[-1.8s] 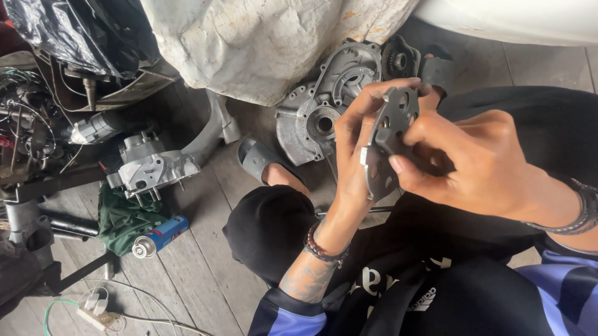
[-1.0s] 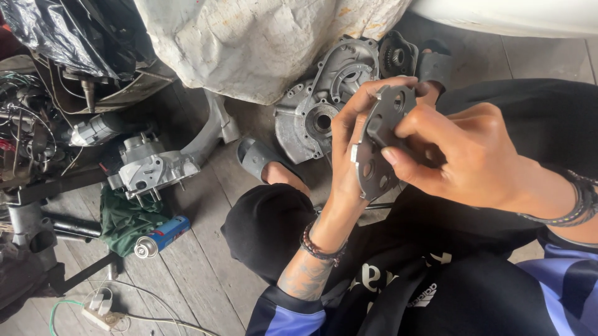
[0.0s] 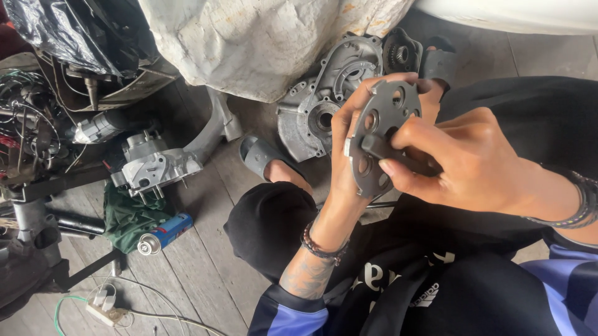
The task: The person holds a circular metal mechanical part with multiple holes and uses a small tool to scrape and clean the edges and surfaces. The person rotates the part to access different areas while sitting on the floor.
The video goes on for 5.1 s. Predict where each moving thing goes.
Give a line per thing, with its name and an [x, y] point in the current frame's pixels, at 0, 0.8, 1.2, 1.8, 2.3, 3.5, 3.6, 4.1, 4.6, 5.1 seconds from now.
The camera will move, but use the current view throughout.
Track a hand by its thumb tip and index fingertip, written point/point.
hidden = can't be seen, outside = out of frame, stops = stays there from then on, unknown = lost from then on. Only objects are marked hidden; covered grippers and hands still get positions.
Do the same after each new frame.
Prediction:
dark stick-shaped scraping tool: [397, 155] [402, 145] [399, 153] [402, 144] [394, 157] [393, 160] [393, 160] [396, 159] [397, 159] [396, 166]
left hand: [383, 96]/[411, 83] [375, 101]/[410, 82] [372, 110]/[411, 81] [366, 107]/[407, 81] [373, 100]/[402, 78] [385, 98]/[403, 75] [370, 86]/[403, 76] [366, 103]/[404, 76] [369, 99]/[404, 76] [373, 97]/[402, 75]
right hand: [386, 159]/[409, 154] [395, 146]/[419, 145] [390, 155]/[414, 152] [395, 144]/[420, 145] [386, 160]/[410, 155] [385, 164]/[406, 156] [386, 164]/[406, 157] [387, 162]/[410, 157] [388, 161]/[411, 156] [387, 167]/[405, 161]

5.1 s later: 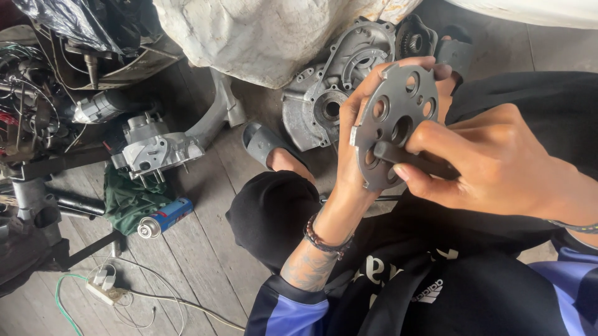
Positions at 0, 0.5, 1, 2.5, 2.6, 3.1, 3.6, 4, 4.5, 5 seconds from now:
round metal plate with holes: [395, 125] [392, 125] [396, 125] [397, 124] [397, 124] [393, 122] [394, 121] [387, 118] [381, 122] [354, 114]
dark stick-shaped scraping tool: [412, 161] [410, 163] [413, 154] [415, 161] [413, 165] [408, 165] [414, 158] [406, 156] [402, 174] [398, 181]
left hand: [394, 85]/[428, 62] [385, 82]/[426, 61] [384, 93]/[428, 63] [388, 83]/[430, 65] [391, 82]/[428, 65] [399, 83]/[425, 58] [389, 76]/[425, 61] [390, 78]/[414, 61] [380, 88]/[397, 67] [328, 79]/[373, 58]
right hand: [403, 161]/[422, 156] [400, 167]/[421, 160] [404, 155]/[429, 152] [407, 162]/[426, 156] [407, 167]/[426, 160] [399, 170]/[419, 160] [403, 157]/[427, 154] [395, 159]/[417, 156] [391, 178]/[409, 169] [387, 186]/[404, 174]

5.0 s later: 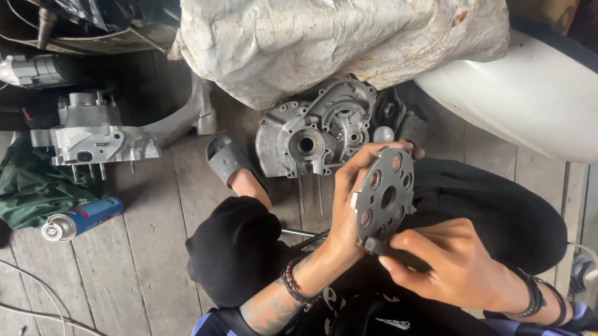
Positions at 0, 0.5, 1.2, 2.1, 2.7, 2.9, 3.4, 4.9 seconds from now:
round metal plate with holes: [384, 195] [392, 201] [406, 216] [408, 231] [405, 228] [407, 229] [409, 233] [412, 231]
dark stick-shaped scraping tool: [393, 254] [397, 250] [412, 234] [422, 228] [433, 221] [431, 228] [438, 230] [433, 229]
left hand: [374, 161]/[406, 150] [404, 170]/[417, 156] [427, 190]/[445, 177] [436, 200]/[456, 188] [422, 194]/[452, 191] [423, 193]/[452, 191] [424, 203]/[457, 196] [424, 198]/[460, 192]
right hand: [382, 256]/[400, 248] [386, 255]/[403, 249] [404, 238]/[422, 239] [412, 230]/[429, 227] [423, 221]/[434, 220] [417, 225]/[427, 223] [423, 230]/[430, 222] [419, 228]/[431, 225]

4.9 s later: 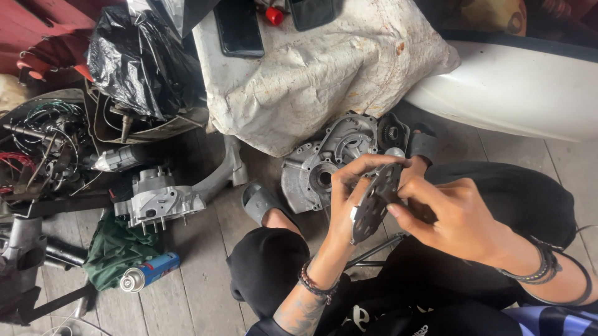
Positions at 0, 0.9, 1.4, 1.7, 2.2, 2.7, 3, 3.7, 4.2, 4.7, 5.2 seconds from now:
dark stick-shaped scraping tool: [405, 203] [405, 205] [400, 209] [403, 206] [403, 201] [398, 207] [397, 215] [390, 224] [393, 222] [396, 212] [394, 218]
right hand: [393, 206]/[402, 201] [393, 208]/[400, 203] [392, 213]/[399, 207] [393, 210]/[401, 202] [393, 204]/[402, 201] [387, 211]/[393, 203] [384, 219]/[397, 214] [381, 224]/[392, 223] [382, 220]/[390, 219] [388, 213]/[395, 212] [387, 217]/[392, 216]

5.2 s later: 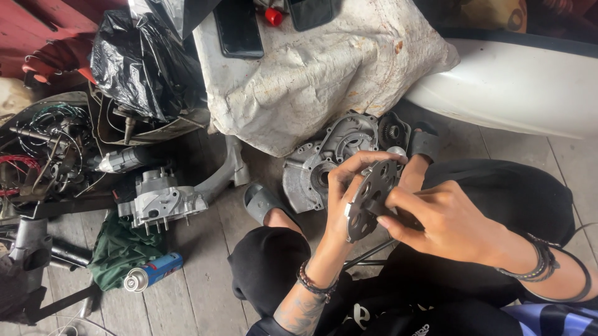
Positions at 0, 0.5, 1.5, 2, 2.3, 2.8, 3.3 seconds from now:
right hand: [386, 214]/[391, 212] [382, 224]/[387, 220] [380, 228]/[390, 217] [382, 221]/[391, 210] [383, 220]/[393, 211] [381, 225]/[390, 215] [382, 220]/[393, 212]

